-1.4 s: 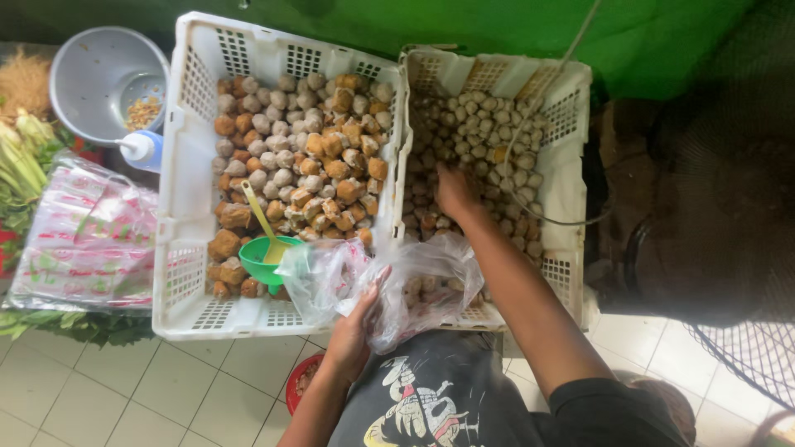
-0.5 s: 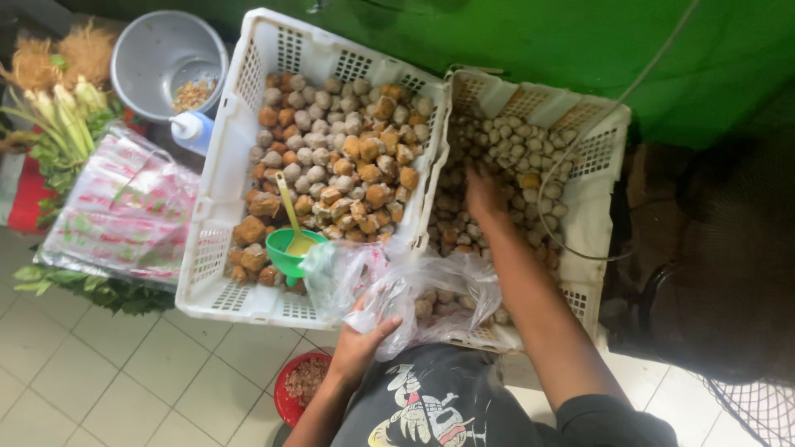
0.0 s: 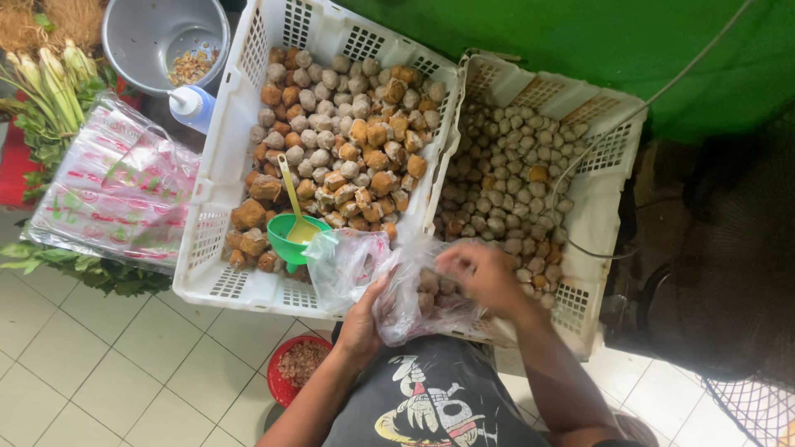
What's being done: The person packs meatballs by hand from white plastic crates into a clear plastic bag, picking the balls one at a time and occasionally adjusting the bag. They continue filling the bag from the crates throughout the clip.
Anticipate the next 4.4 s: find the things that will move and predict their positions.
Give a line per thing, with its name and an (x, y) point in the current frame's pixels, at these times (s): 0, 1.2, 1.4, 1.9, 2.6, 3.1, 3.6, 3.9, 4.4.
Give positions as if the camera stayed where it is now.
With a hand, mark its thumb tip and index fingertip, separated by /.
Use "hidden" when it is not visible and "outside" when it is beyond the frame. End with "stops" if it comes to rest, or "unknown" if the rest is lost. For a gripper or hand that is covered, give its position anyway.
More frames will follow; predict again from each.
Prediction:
clear plastic bag: (425, 293) (447, 291) (455, 290) (452, 288) (452, 289) (453, 289) (463, 291) (464, 296) (469, 281)
left hand: (382, 279)/(403, 268) (392, 283)/(416, 270) (393, 279)/(416, 265) (393, 280)/(416, 269) (395, 276)/(415, 261) (393, 285)/(413, 270) (402, 279)/(421, 266) (404, 289)/(424, 273) (425, 265)/(441, 253)
right hand: (440, 265)/(438, 257) (443, 168)/(452, 149) (460, 168)/(464, 159) (460, 196)/(465, 171) (473, 224)/(467, 224) (462, 184)/(466, 177) (475, 209)/(478, 193) (470, 212)/(472, 191) (478, 285)/(481, 264)

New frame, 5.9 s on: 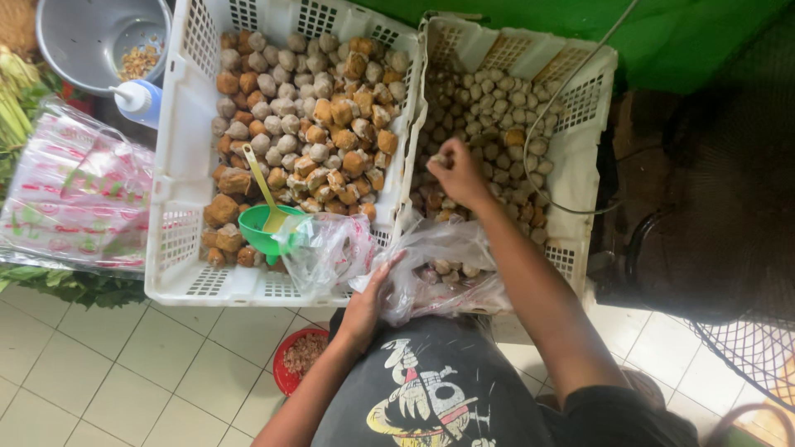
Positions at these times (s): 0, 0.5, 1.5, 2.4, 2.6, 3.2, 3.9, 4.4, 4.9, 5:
clear plastic bag: (441, 271) (434, 251) (435, 247) (436, 256) (431, 260) (427, 259) (440, 254) (429, 262) (431, 254) (432, 253)
left hand: (383, 268)/(404, 254) (380, 247)/(397, 229) (378, 245)/(394, 229) (386, 251)/(400, 234) (380, 250)/(398, 232) (381, 260)/(404, 245) (389, 245)/(407, 226) (379, 268)/(393, 248) (383, 252)/(399, 230) (378, 252)/(393, 230)
right hand: (425, 160)/(438, 153) (440, 145)/(444, 141) (441, 144)/(441, 140) (432, 156)/(435, 145) (440, 218)/(432, 215) (432, 142)/(433, 118) (439, 264)/(431, 244) (432, 149)/(438, 136) (431, 243)/(430, 238) (429, 200)/(424, 200)

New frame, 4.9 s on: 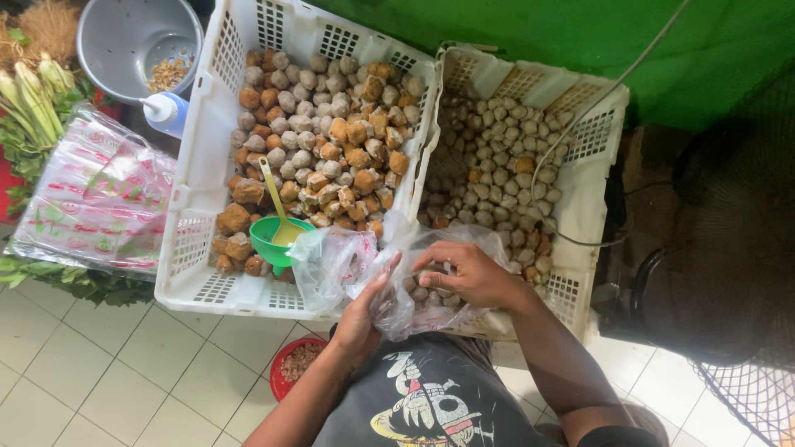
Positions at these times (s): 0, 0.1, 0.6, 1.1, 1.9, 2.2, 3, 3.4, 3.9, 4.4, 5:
clear plastic bag: (430, 283) (431, 283) (425, 288) (439, 288) (430, 294) (431, 287) (441, 292) (446, 289) (440, 288) (441, 289) (440, 282)
right hand: (430, 272)/(431, 266) (431, 228)/(426, 228) (422, 166)/(432, 157) (445, 176)/(443, 194) (434, 281)/(431, 267) (442, 181)/(446, 170) (453, 193)/(446, 186) (482, 184)/(479, 178) (480, 202)/(481, 190) (473, 165)/(478, 153) (444, 138)/(455, 138)

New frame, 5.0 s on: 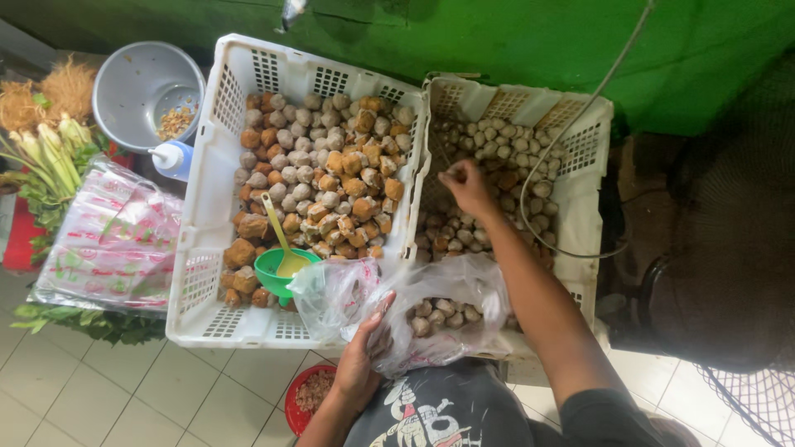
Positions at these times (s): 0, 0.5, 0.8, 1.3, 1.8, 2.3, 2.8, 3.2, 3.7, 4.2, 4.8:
right hand: (436, 168)/(446, 167) (455, 180)/(461, 175) (454, 190)/(452, 180) (433, 234)/(418, 218) (440, 210)/(440, 209) (417, 309)/(416, 292) (475, 185)/(476, 159) (433, 288)/(437, 290) (485, 178)/(495, 172) (467, 199)/(469, 179) (442, 352)/(432, 319)

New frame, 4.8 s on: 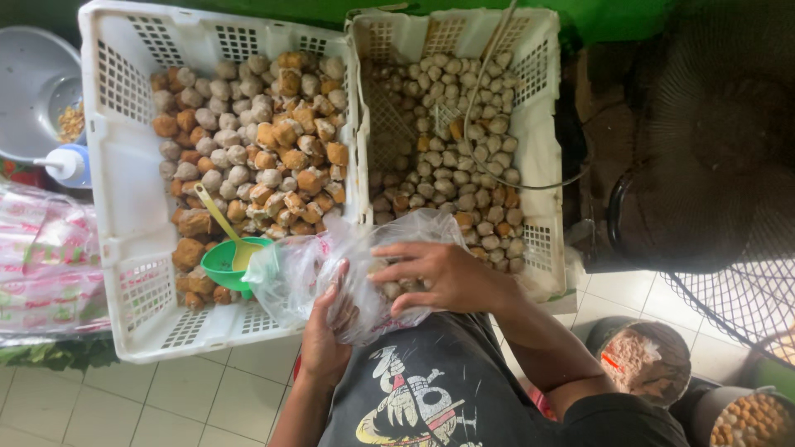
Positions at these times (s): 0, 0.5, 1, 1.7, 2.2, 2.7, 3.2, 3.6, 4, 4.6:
left hand: (331, 291)/(347, 265) (331, 301)/(349, 275) (328, 296)/(346, 268) (328, 301)/(348, 272) (345, 302)/(364, 272) (336, 310)/(356, 280) (335, 306)/(355, 276) (333, 306)/(354, 278) (349, 308)/(371, 281) (356, 299)/(381, 271)
right hand: (406, 312)/(388, 281) (469, 191)/(479, 176) (474, 243)/(470, 240) (461, 301)/(460, 278) (435, 293)/(432, 270) (480, 231)/(488, 219) (470, 232)/(474, 226) (469, 261)/(485, 250) (468, 239)/(459, 234) (449, 259)/(450, 245)

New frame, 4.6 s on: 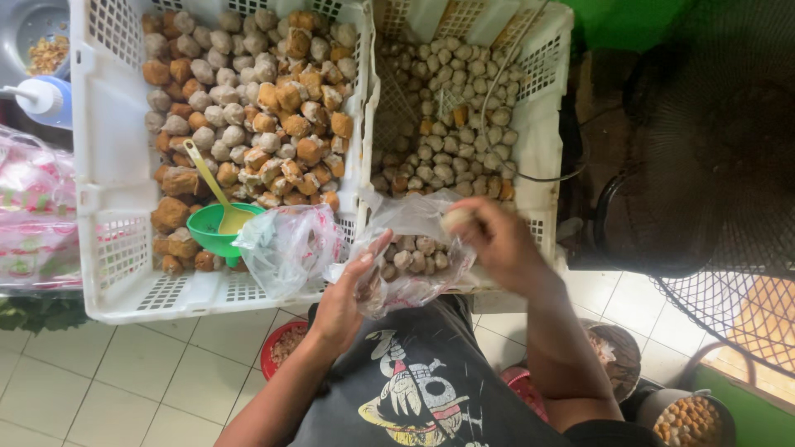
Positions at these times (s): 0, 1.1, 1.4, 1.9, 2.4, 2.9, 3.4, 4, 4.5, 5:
clear plastic bag: (412, 253) (402, 255) (408, 254) (413, 255) (419, 256) (409, 263) (396, 264) (379, 269) (399, 258) (396, 262)
left hand: (363, 261)/(386, 238) (344, 256)/(366, 232) (340, 261)/(360, 237) (352, 280)/(359, 242) (360, 280)/(373, 244) (359, 296)/(375, 257) (353, 290)/(372, 252) (333, 298)/(358, 259) (342, 298)/(365, 267) (344, 293)/(367, 257)
right hand: (461, 228)/(459, 217) (448, 245)/(437, 218) (462, 223)/(468, 196) (470, 239)/(480, 229) (468, 195)/(471, 186) (468, 215)/(470, 187) (450, 191)/(448, 192) (474, 198)/(481, 183) (426, 182)/(441, 162) (482, 158)/(465, 164)

